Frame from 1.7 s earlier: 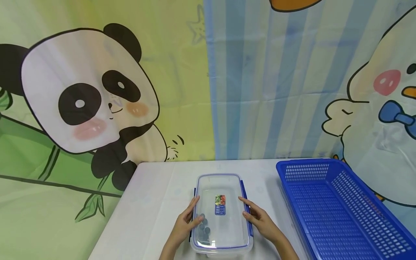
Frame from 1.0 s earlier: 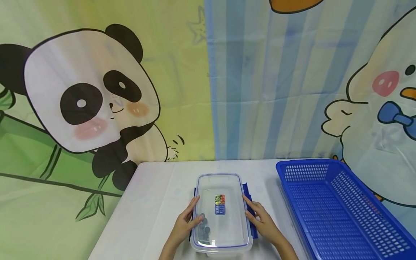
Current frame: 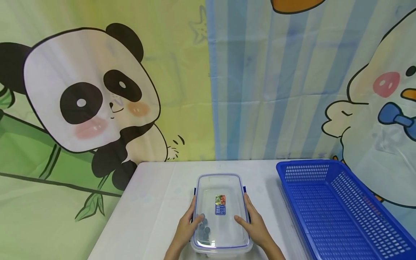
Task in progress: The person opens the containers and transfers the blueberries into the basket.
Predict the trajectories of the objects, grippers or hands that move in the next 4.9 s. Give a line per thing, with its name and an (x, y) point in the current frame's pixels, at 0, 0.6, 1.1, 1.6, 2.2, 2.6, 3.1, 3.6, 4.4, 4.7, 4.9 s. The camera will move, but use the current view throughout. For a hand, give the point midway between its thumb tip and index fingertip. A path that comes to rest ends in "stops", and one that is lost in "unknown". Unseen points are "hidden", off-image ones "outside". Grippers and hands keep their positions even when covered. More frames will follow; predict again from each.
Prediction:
clear plastic lid with label: (220, 210) (221, 210) (221, 210) (220, 210) (220, 209) (220, 208) (222, 209) (222, 208) (148, 237) (130, 256) (134, 259)
left hand: (197, 206) (197, 205) (198, 205) (198, 205) (198, 204) (198, 203) (198, 204) (197, 202) (119, 239) outside outside
right hand: (239, 205) (239, 205) (239, 206) (238, 205) (239, 206) (239, 206) (241, 207) (241, 204) (171, 224) (153, 242) (155, 248)

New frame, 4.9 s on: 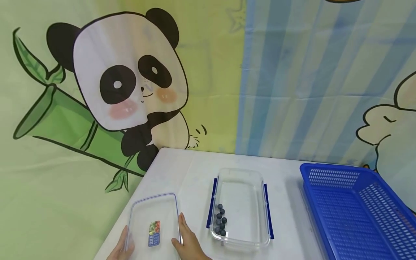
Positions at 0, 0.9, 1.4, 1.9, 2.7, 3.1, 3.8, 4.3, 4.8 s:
left hand: (127, 237) (131, 238) (197, 205) (214, 200) stops
right hand: (173, 228) (173, 237) (224, 213) (225, 222) (225, 216) (225, 216) (224, 219) stops

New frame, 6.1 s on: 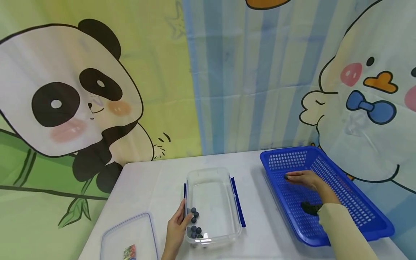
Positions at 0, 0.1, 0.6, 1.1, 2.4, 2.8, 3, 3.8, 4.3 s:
blueberry: (286, 177) (286, 180) (284, 187) (286, 197) hidden hidden hidden hidden hidden
blueberry: (200, 237) (200, 237) (200, 237) (200, 237) (200, 237) (200, 237) (200, 237) (204, 237) (227, 200)
right hand: (287, 178) (287, 182) (287, 188) (279, 166) (200, 229) (203, 234) (203, 236) (203, 237) (226, 199)

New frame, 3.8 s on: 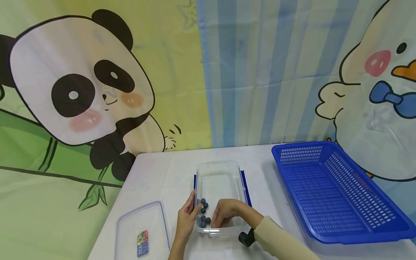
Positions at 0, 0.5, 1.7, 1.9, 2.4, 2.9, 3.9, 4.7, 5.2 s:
blueberry: (213, 228) (237, 194) (303, 195) (301, 198) stops
right hand: (212, 228) (236, 193) (304, 196) (305, 195) (277, 170) (213, 205) (208, 224) (207, 228) (207, 228)

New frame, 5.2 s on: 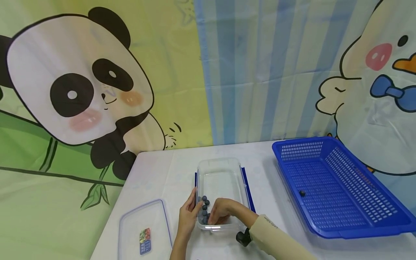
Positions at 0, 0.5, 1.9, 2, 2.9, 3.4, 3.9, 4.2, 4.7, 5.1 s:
blueberry: (209, 218) (210, 222) (276, 166) (279, 168) (300, 182) hidden hidden hidden hidden hidden
right hand: (209, 226) (210, 226) (270, 167) unknown

